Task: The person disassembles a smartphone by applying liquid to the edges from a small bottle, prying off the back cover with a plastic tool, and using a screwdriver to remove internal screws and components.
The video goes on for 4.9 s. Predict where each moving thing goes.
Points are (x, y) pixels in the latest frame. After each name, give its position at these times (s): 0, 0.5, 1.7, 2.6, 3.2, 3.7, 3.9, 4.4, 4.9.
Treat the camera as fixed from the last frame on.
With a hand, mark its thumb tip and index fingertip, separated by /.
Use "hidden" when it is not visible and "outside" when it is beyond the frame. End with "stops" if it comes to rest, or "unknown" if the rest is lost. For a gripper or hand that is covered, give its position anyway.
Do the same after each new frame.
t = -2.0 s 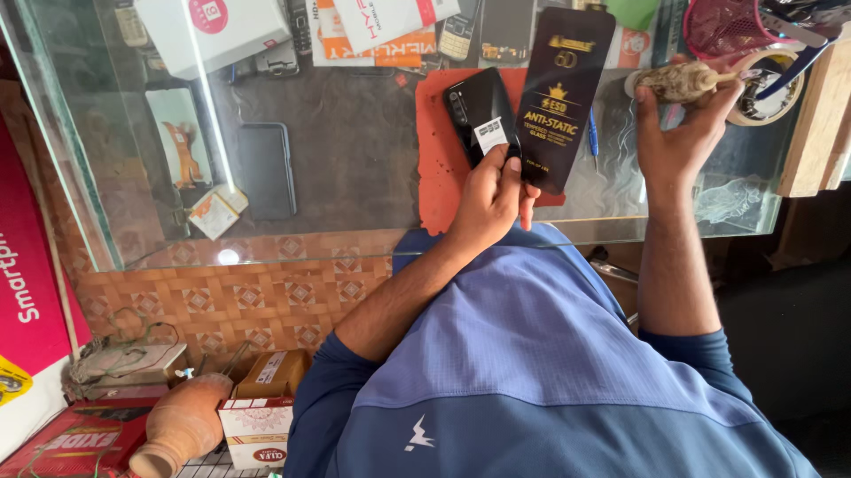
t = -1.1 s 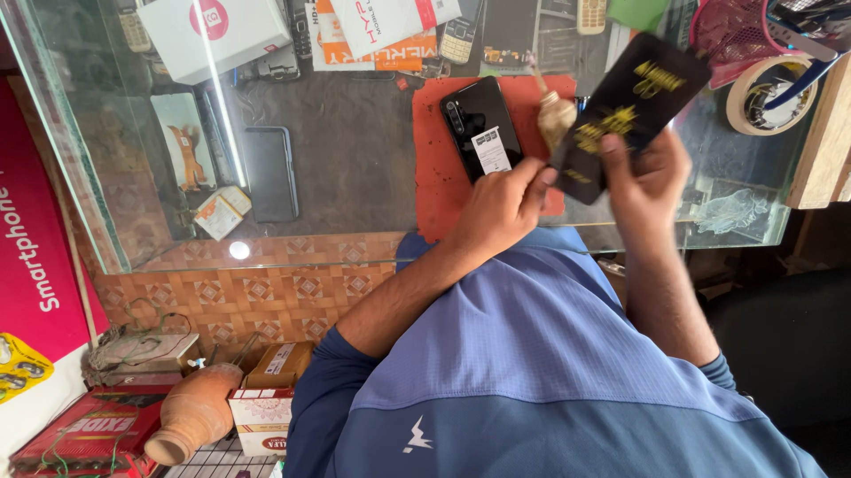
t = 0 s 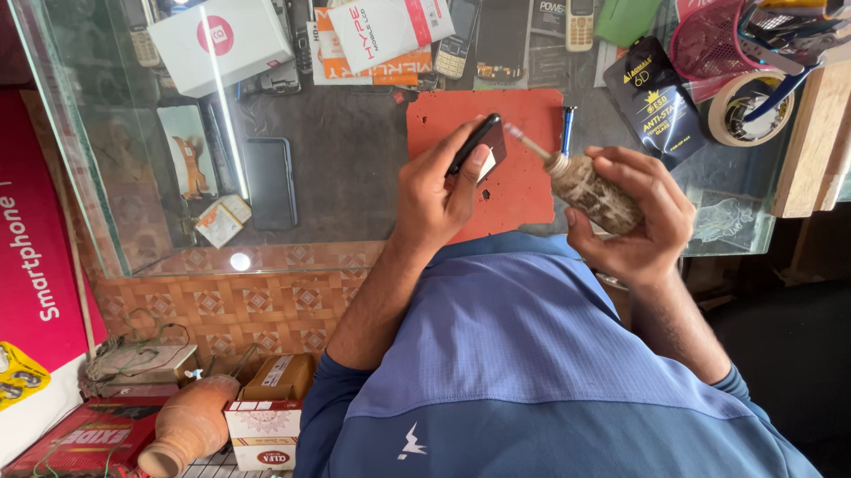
black smartphone with white label: (479, 149) (481, 154) (455, 162) (449, 163) (454, 162) (451, 162) (446, 161) (438, 160) (416, 156)
small dirty squeeze bottle with nozzle: (594, 194) (587, 211) (570, 202) (550, 201) (559, 198) (559, 202) (561, 206) (572, 216) (595, 210)
left hand: (483, 148)/(479, 117) (491, 157)/(489, 123) (446, 141)/(439, 131) (442, 143)/(438, 137) (447, 142)/(442, 134) (441, 141)/(436, 133) (432, 141)/(427, 133) (406, 138)/(402, 129) (390, 143)/(366, 136)
right hand: (573, 207)/(604, 164) (566, 218)/(593, 175) (552, 212)/(575, 167) (535, 210)/(551, 168) (542, 205)/(560, 164) (545, 211)/(559, 168) (547, 214)/(561, 174) (557, 222)/(568, 186) (579, 221)/(598, 184)

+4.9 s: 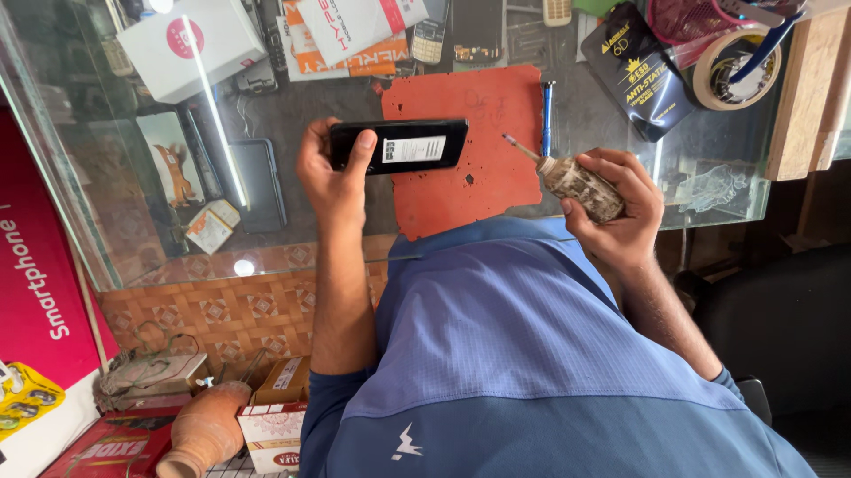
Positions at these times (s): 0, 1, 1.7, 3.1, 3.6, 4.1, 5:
black smartphone with white label: (398, 146) (437, 146) (460, 146) (439, 138) (425, 152) (427, 149) (409, 137)
small dirty squeeze bottle with nozzle: (581, 187) (587, 175) (567, 199) (585, 181) (556, 182) (547, 180) (540, 192)
left hand: (369, 134)/(346, 129) (490, 118)/(472, 118) (455, 151)/(457, 133) (464, 137)/(434, 125) (432, 120)/(399, 119) (429, 113)/(399, 114) (391, 90)/(377, 89)
right hand: (567, 200)/(584, 160) (570, 187)/(587, 146) (544, 208)/(572, 165) (566, 190)/(589, 149) (535, 190)/(561, 149) (526, 187)/(549, 146) (527, 199)/(539, 161)

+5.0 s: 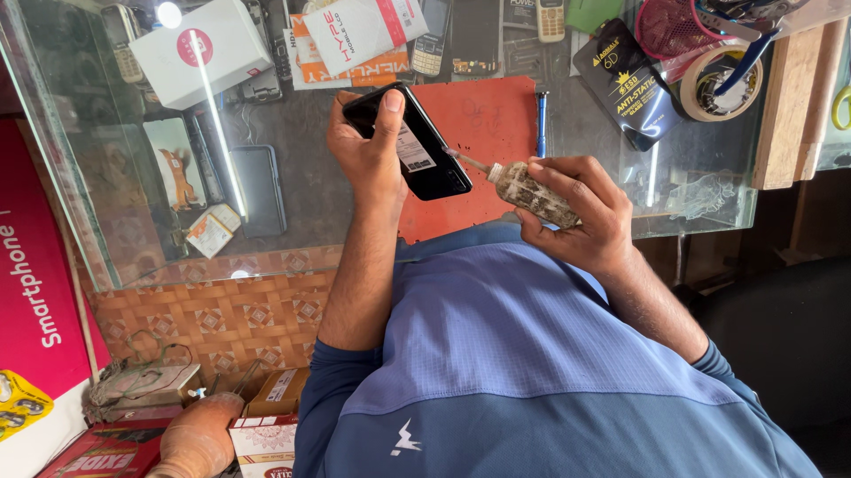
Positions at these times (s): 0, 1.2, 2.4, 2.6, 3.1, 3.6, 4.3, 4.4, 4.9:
black smartphone with white label: (408, 142) (396, 144) (439, 162) (445, 164) (498, 174) (455, 162) (444, 157) stops
black anti-static screen protector sheet: (626, 84) (626, 84) (626, 84) (626, 84) (626, 84) (626, 84) (626, 84) (626, 84) (605, 106)
small dirty squeeze bottle with nozzle: (535, 194) (632, 161) (687, 138) (687, 138) (687, 138) (687, 138) (749, 140) stops
left hand: (392, 97)/(378, 97) (363, 94)/(358, 104) (391, 114)/(409, 123) (388, 124)/(390, 125) (484, 203)/(489, 164) (468, 179)/(453, 128) (458, 169)/(439, 118) (457, 169)/(438, 117) (455, 166)/(432, 111)
right hand: (522, 203)/(533, 165) (621, 179)/(654, 141) (475, 197)/(483, 186) (485, 184)/(492, 176) (501, 164)/(505, 141) (616, 161)/(660, 150) (713, 128)/(782, 108) (719, 124)/(790, 107) (571, 177)/(627, 133)

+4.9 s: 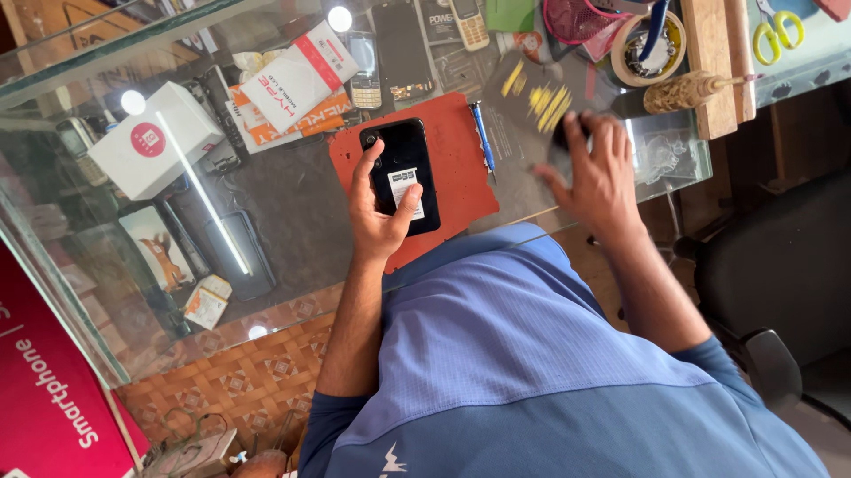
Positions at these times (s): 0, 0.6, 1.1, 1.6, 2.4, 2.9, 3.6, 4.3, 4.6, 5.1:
black smartphone with white label: (400, 179) (394, 172) (413, 185) (432, 201) (433, 200) (434, 206) (435, 205) (433, 205) (428, 205) (418, 200)
black anti-static screen protector sheet: (539, 100) (558, 212) (571, 114) (441, 106) (431, 184) (432, 183) (458, 190) (467, 176) (528, 147) (517, 141)
left hand: (416, 187)/(380, 142) (408, 174)/(368, 135) (416, 187)/(381, 148) (441, 202)/(427, 185) (447, 203)/(431, 187) (450, 206)/(435, 193) (450, 207)/(431, 196) (437, 207)/(420, 199) (431, 207)/(419, 200) (425, 204)/(408, 194)
right hand: (532, 170)/(573, 116) (596, 229)/(588, 202) (533, 179)/(542, 148) (457, 171)/(456, 152) (457, 184)/(448, 168) (433, 195)/(437, 180) (455, 199)/(454, 181) (466, 185)/(470, 177) (473, 189)/(478, 185) (460, 193)/(466, 190)

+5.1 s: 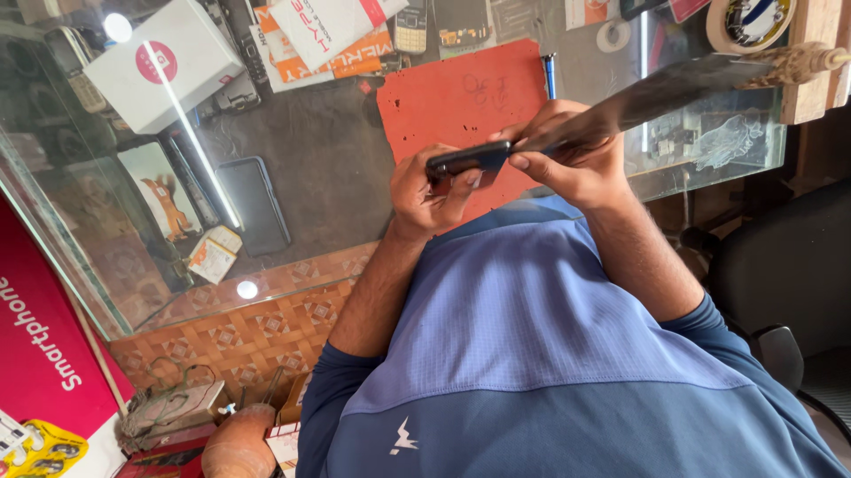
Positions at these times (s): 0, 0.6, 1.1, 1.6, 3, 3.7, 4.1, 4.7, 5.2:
black smartphone with white label: (469, 163) (473, 150) (461, 159) (454, 159) (448, 159) stops
black anti-static screen protector sheet: (638, 101) (619, 164) (618, 183) (595, 169) (573, 147) (539, 154) (557, 153) (548, 146) (533, 161)
left hand: (476, 168)/(459, 156) (482, 158)/(475, 126) (483, 160)/(462, 147) (471, 159)/(449, 147) (461, 158)/(438, 147) (454, 152)/(431, 144) (451, 152)/(429, 144) stops
right hand: (517, 160)/(525, 158) (505, 157)/(513, 150) (495, 163)/(510, 160) (490, 166)/(501, 164) stops

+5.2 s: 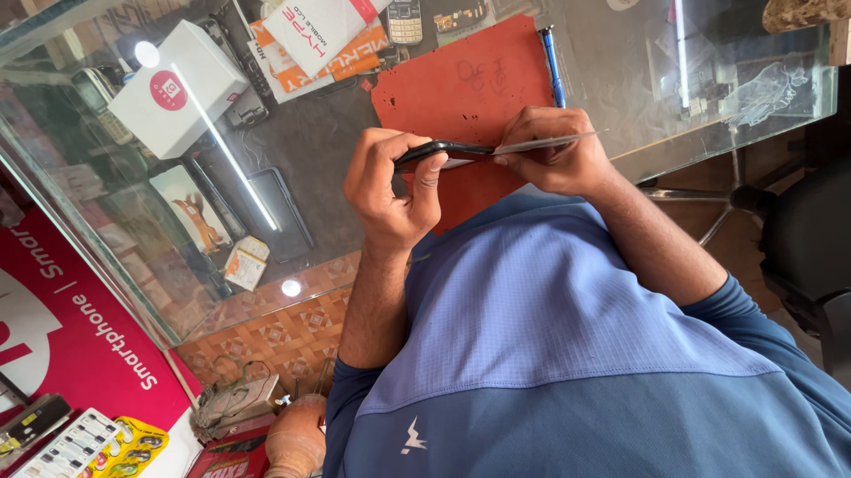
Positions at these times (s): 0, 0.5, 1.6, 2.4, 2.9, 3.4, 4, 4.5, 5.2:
black smartphone with white label: (444, 154) (441, 137) (478, 143) (472, 152) (470, 150) (451, 148) (457, 137) (462, 141) (463, 146)
black anti-static screen protector sheet: (543, 143) (589, 143) (552, 185) (548, 196) (560, 176) (603, 117) (555, 128) (617, 140) (619, 181)
left hand: (442, 148)/(422, 140) (400, 156)/(394, 144) (489, 152)/(489, 129) (483, 153)/(479, 137) (481, 156)/(466, 139) (465, 153)/(453, 138) (457, 147)/(484, 131) (461, 150)/(484, 140) (453, 154)/(471, 146)
right hand: (498, 159)/(504, 152) (526, 142)/(530, 109) (520, 180)/(504, 143) (523, 175)/(508, 144) (529, 167)/(516, 138) (503, 145)/(509, 136) (504, 142)/(512, 136) (506, 146)/(519, 142) (501, 154)/(508, 142)

